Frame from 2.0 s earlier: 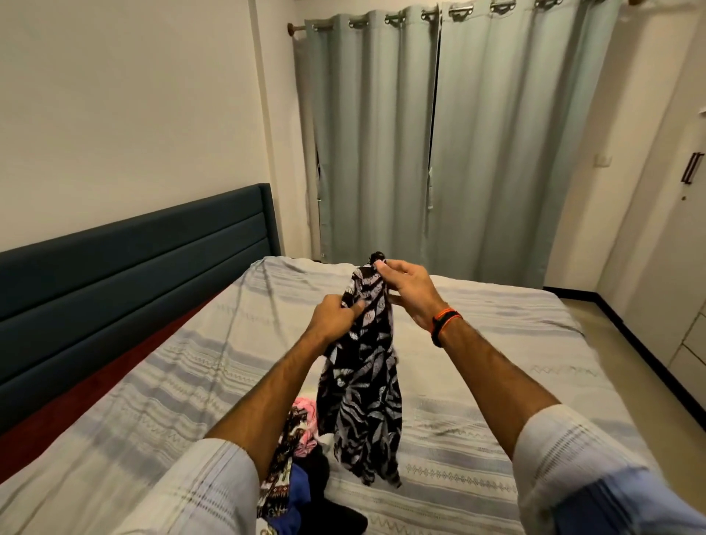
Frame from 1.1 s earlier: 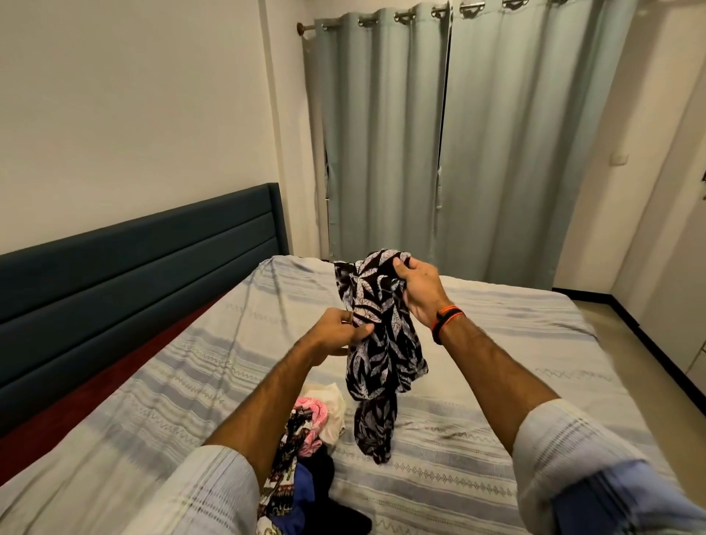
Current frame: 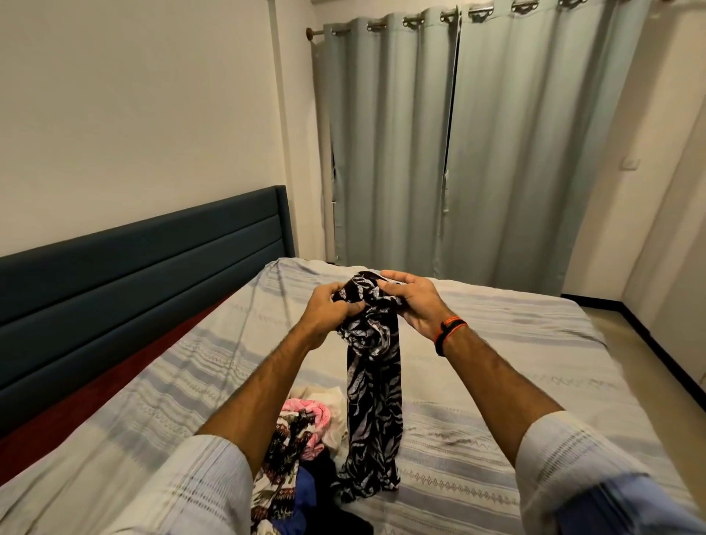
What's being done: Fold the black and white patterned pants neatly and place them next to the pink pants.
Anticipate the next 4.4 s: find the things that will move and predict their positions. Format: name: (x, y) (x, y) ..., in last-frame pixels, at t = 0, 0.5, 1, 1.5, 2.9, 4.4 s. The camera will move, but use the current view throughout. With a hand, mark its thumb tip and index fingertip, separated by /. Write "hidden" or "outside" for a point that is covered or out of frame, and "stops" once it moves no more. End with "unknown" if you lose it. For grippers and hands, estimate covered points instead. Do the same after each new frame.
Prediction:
black and white leaf-print pants: (373, 381) (364, 389) (373, 363) (385, 336) (448, 351) (423, 373)
left hand: (363, 309)/(359, 293) (347, 309)/(347, 289) (326, 298)/(332, 291) (333, 221)/(322, 219) (365, 196)/(382, 174) (366, 245)/(343, 244)
right hand: (379, 286)/(379, 275) (380, 317)/(374, 303) (412, 251)/(411, 250) (457, 201)/(458, 198) (564, 184)/(557, 195) (515, 266)/(541, 259)

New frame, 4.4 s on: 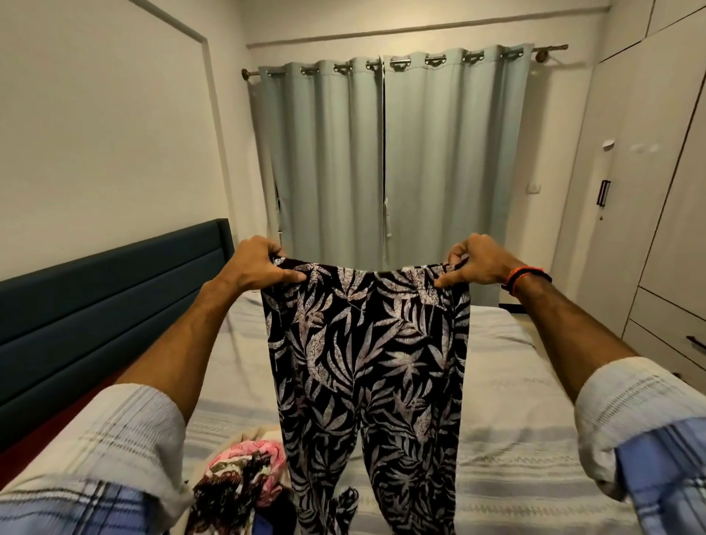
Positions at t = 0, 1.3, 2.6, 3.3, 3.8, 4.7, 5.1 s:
black and white leaf-print pants: (366, 392) (362, 396) (354, 410) (351, 408) (361, 375) (372, 331) (364, 324)
left hand: (304, 276)/(282, 276) (288, 283)/(284, 287) (339, 279)/(333, 283) (332, 272)/(337, 281) (332, 272)/(331, 271) (339, 179)/(324, 176) (335, 171)/(326, 171)
right hand: (436, 285)/(456, 276) (427, 287)/(432, 285) (351, 275)/(359, 282) (348, 273)/(353, 280) (386, 234)/(381, 238) (414, 172)/(410, 180) (420, 164)/(417, 174)

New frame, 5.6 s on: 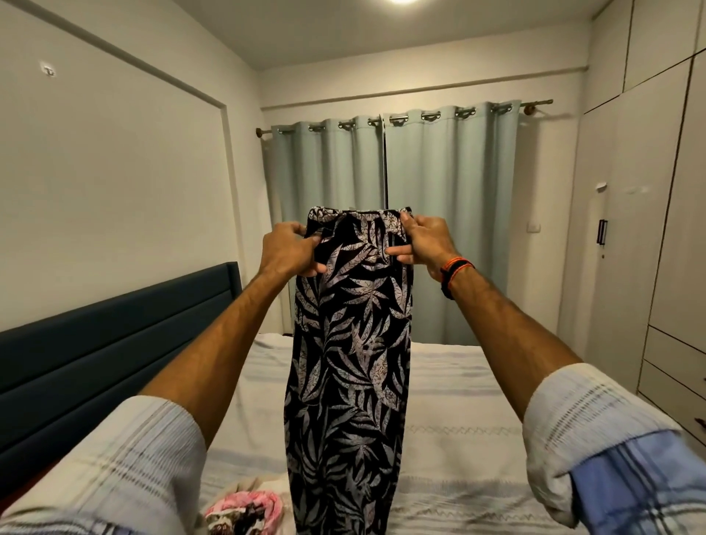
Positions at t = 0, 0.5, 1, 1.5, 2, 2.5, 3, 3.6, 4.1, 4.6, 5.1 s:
black and white leaf-print pants: (350, 375) (373, 394) (394, 368) (389, 355) (389, 315) outside outside outside outside outside outside
left hand: (320, 235)/(314, 234) (336, 259)/(333, 264) (352, 234)/(352, 238) (361, 261)/(361, 261) (355, 262)/(354, 260) outside outside outside outside outside outside
right hand: (400, 219)/(407, 229) (415, 241)/(415, 255) (439, 213)/(437, 227) (420, 243)/(420, 255) (437, 247)/(432, 256) outside outside outside outside outside outside

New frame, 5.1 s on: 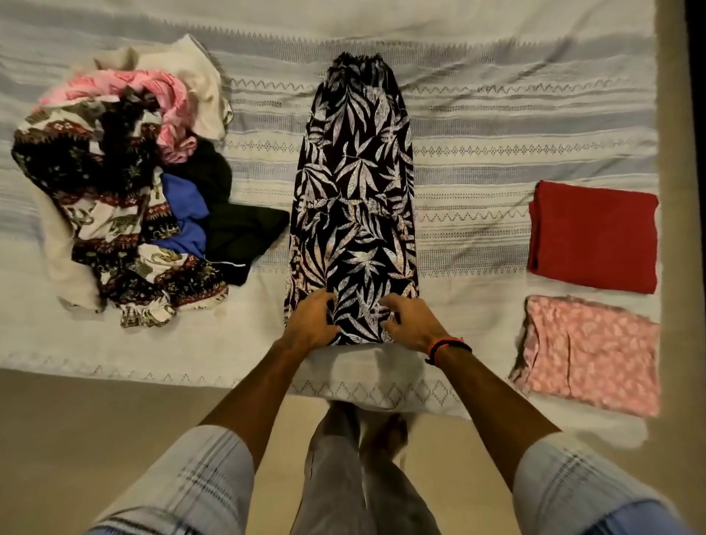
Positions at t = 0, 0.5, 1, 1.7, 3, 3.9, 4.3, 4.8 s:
black and white leaf-print pants: (354, 210) (352, 223) (358, 250) (393, 376) (363, 212) (358, 203) stops
left hand: (340, 330)/(332, 294) (307, 341)/(329, 303) (300, 363)/(328, 332) (321, 465)/(346, 426) (299, 187)/(305, 177) (321, 212)/(299, 184) (332, 216)/(309, 217) (331, 220)/(326, 211)
right hand: (383, 323)/(381, 301) (409, 332)/(388, 302) (422, 348)/(407, 338) (482, 444)/(449, 424) (432, 166)/(410, 162) (395, 190)/(409, 170) (380, 204)/(409, 203) (390, 201)/(404, 189)

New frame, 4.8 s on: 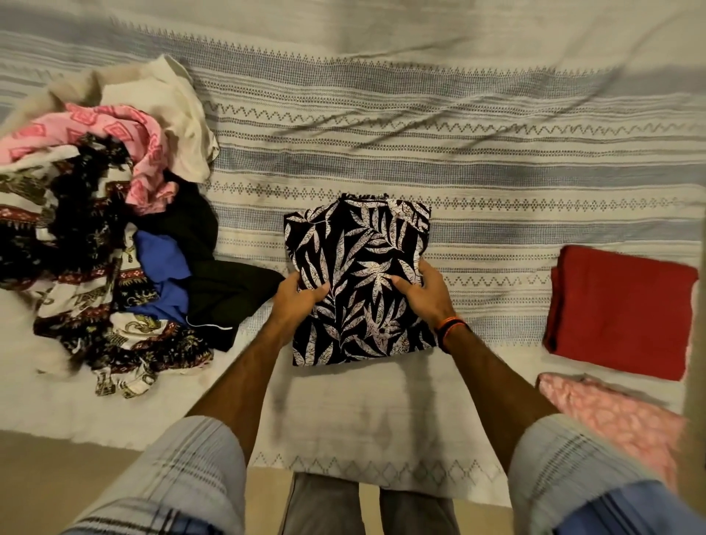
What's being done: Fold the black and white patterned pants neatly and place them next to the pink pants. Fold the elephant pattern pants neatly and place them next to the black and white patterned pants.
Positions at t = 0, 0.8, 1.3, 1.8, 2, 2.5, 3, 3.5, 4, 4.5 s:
black and white leaf-print pants: (360, 281) (485, 427) outside (699, 520) (642, 485) (619, 460) (601, 449) (608, 446) stops
left hand: (327, 287)/(322, 275) (452, 435)/(448, 400) outside/(640, 515) outside (631, 462)/(650, 400) (576, 482)/(591, 434) (565, 481)/(576, 432) (603, 534)/(576, 462) outside/(357, 505) outside/(72, 500)
right hand: (396, 274)/(413, 254) (547, 453)/(565, 410) outside outside outside (646, 531)/(671, 479) (629, 509)/(645, 462) outside/(697, 497) outside/(475, 518) (179, 511)/(189, 453)

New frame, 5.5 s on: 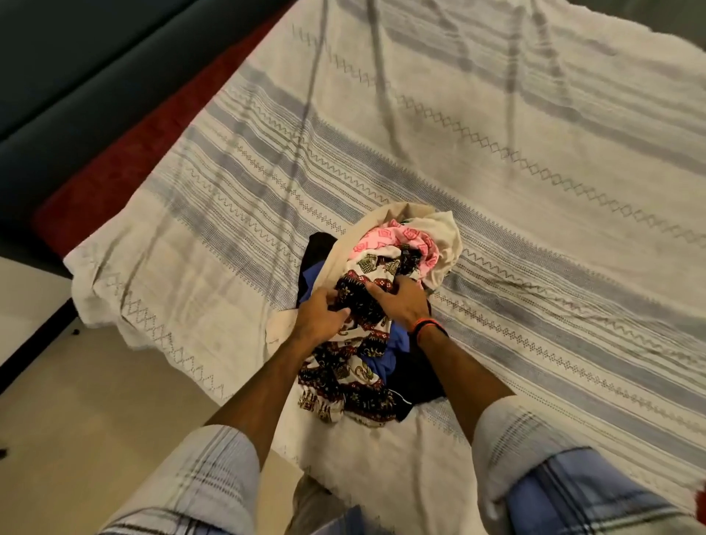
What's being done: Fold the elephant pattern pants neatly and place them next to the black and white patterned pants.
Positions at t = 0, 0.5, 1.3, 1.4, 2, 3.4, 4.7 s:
elephant pattern pants: (355, 331) (357, 340) (399, 343) (396, 351) (390, 422) (552, 533) outside
left hand: (347, 309)/(334, 293) (373, 326)/(348, 295) (384, 286)/(398, 280) (386, 281)/(386, 270) (368, 503)/(358, 435) outside unknown
right hand: (367, 282)/(382, 289) (381, 276)/(370, 273) (385, 415)/(410, 341) (389, 385)/(410, 366) (534, 476)/(463, 475) outside unknown

